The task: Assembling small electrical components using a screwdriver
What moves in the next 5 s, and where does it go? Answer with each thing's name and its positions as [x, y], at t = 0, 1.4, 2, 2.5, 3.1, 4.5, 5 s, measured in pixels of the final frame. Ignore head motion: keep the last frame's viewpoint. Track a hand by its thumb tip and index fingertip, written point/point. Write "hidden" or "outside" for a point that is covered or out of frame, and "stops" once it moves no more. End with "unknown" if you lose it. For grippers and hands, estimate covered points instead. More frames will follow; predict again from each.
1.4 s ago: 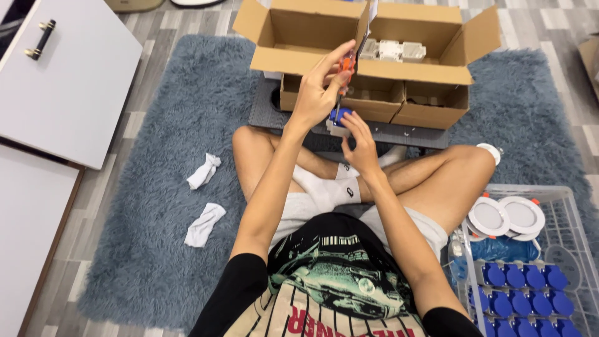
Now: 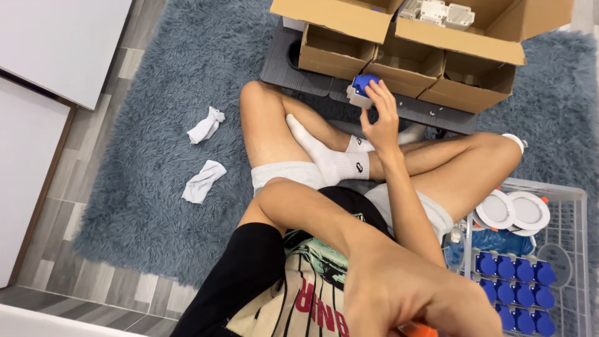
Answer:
orange-handled screwdriver: [417, 330] hidden hidden hidden [330, 176] stops
assembled white socket with blue cap: [362, 91] [364, 93] [357, 172] [345, 172] [350, 184] [354, 182] [346, 188]
left hand: outside [353, 205]/[351, 213] [324, 164]/[342, 156] [340, 188]/[337, 156] [343, 186]/[349, 163] [348, 210]/[354, 168] [339, 194]/[348, 169]
right hand: [365, 110]/[365, 88] [352, 101]/[380, 79] [356, 189]/[366, 150] [358, 190]/[361, 157] [351, 203]/[360, 165] [365, 195]/[363, 162] [353, 205]/[351, 181]

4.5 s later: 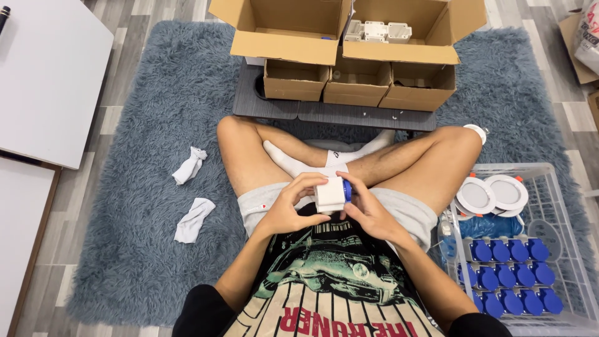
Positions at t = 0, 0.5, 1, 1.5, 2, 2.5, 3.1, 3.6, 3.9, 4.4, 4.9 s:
left hand: [330, 221]/[329, 180] [320, 207]/[325, 182] [328, 215]/[325, 182] [319, 200]/[323, 174] [331, 209]/[325, 165] [329, 211]/[327, 177] [320, 199]/[327, 177] [331, 221]/[331, 178] [319, 199]/[328, 180] [334, 219]/[333, 185] [333, 218]/[329, 173]
right hand: [344, 204]/[339, 173] [334, 215]/[326, 192] [334, 204]/[337, 172] [326, 219]/[335, 169] [332, 208]/[344, 165] [329, 215]/[339, 164] [332, 212]/[330, 186] [341, 204]/[339, 180] [335, 216]/[333, 188] [343, 210]/[341, 176] [337, 214]/[343, 184]

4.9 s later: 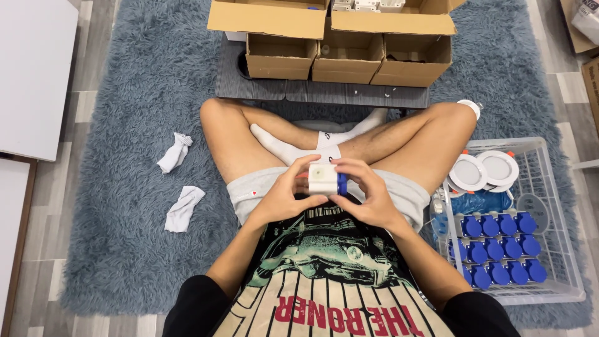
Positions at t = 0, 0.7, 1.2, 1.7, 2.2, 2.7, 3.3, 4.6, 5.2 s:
assembled white socket with blue cap: [327, 180] [324, 179] [322, 183] [326, 178] [325, 179] [327, 177] [326, 179] [415, 172] [467, 218]
left hand: [325, 201]/[319, 155] [325, 205]/[321, 169] [313, 187]/[319, 165] [325, 201]/[322, 169] [314, 188]/[316, 159] [322, 201]/[323, 172] [321, 197]/[320, 169] [328, 183]/[332, 164] [331, 184]/[339, 169]
right hand: [329, 198]/[334, 167] [336, 187]/[331, 160] [327, 199]/[328, 171] [339, 186]/[333, 155] [328, 198]/[329, 167] [339, 184]/[335, 156] [337, 190]/[335, 155] [410, 186]/[421, 161] [454, 219]/[464, 211]

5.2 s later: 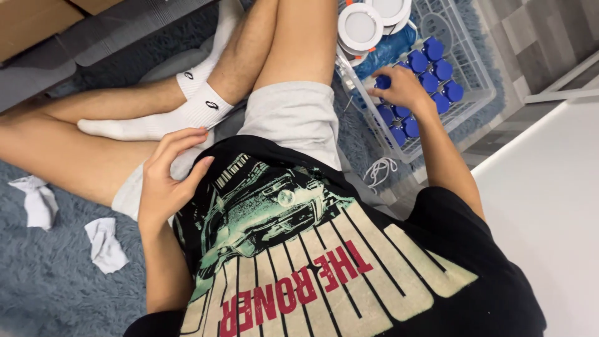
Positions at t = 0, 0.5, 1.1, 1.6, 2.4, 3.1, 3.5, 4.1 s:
blue socket cap with black terminal core: hidden hidden hidden hidden hidden outside [29, 64] [88, 58]
left hand: [210, 161]/[204, 140] [212, 168]/[207, 147] outside outside outside outside outside/[46, 38] [133, 68]/[96, 43]
right hand: [369, 93]/[375, 77] [367, 105]/[368, 86] [299, 11]/outside outside outside outside outside outside

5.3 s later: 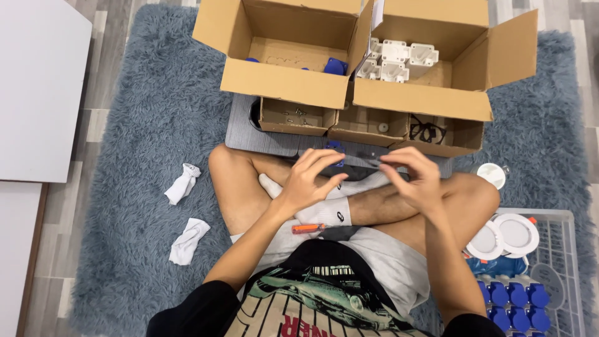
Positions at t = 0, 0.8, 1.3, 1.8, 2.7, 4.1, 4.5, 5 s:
blue socket cap with black terminal core: [334, 150] [334, 150] [334, 150] [334, 150] [342, 160] [352, 172] [354, 178] [347, 180]
thin black rubber gasket: [363, 162] [354, 172] [347, 163] [343, 159] [341, 163] [351, 170] [353, 175] [347, 178]
left hand: [346, 176]/[346, 157] [346, 173]/[350, 175] [336, 164]/[338, 165] [332, 161]/[334, 162] [332, 166]/[333, 167] [345, 180]/[349, 161] [344, 175]/[347, 172] [338, 178]/[348, 158]
right hand: [383, 166]/[383, 158] [362, 172]/[358, 171] [359, 165]/[356, 165] [353, 163]/[350, 162] [351, 168]/[348, 168] [362, 165]/[361, 162] [366, 171]/[365, 166] [357, 169]/[354, 164]

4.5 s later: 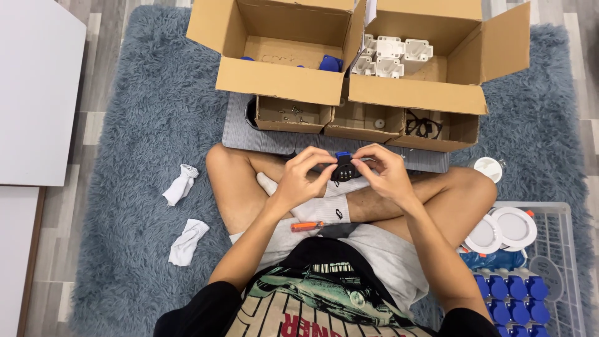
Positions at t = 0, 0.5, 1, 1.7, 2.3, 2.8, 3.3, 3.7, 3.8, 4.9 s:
blue socket cap with black terminal core: [343, 168] [335, 169] [301, 158] [295, 160] [292, 158] [329, 175] [339, 176] [336, 172] [336, 173] [301, 168]
thin black rubber gasket: [343, 167] [336, 168] [305, 160] [298, 162] [296, 160] hidden hidden hidden hidden hidden
white plastic socket housing: [417, 51] [417, 51] [417, 51] [417, 44] [429, 58] [344, 174] [347, 175] [342, 175] [341, 175] [310, 164]
left hand: [334, 166]/[336, 162] [328, 169]/[337, 149] [299, 176]/[299, 141] [293, 177]/[293, 143] [293, 172]/[293, 138] [329, 192]/[327, 165] [339, 192]/[341, 168] [331, 191]/[332, 158] [327, 182]/[327, 147] [307, 170]/[306, 154]
right hand: [356, 162]/[355, 158] [346, 160]/[343, 155] [420, 49]/[417, 31] [423, 63]/[423, 51] [443, 76]/[446, 60] [338, 191]/[345, 160] [340, 190]/[349, 162] [340, 194]/[346, 161] [338, 194]/[346, 161] [342, 105]/[360, 121]

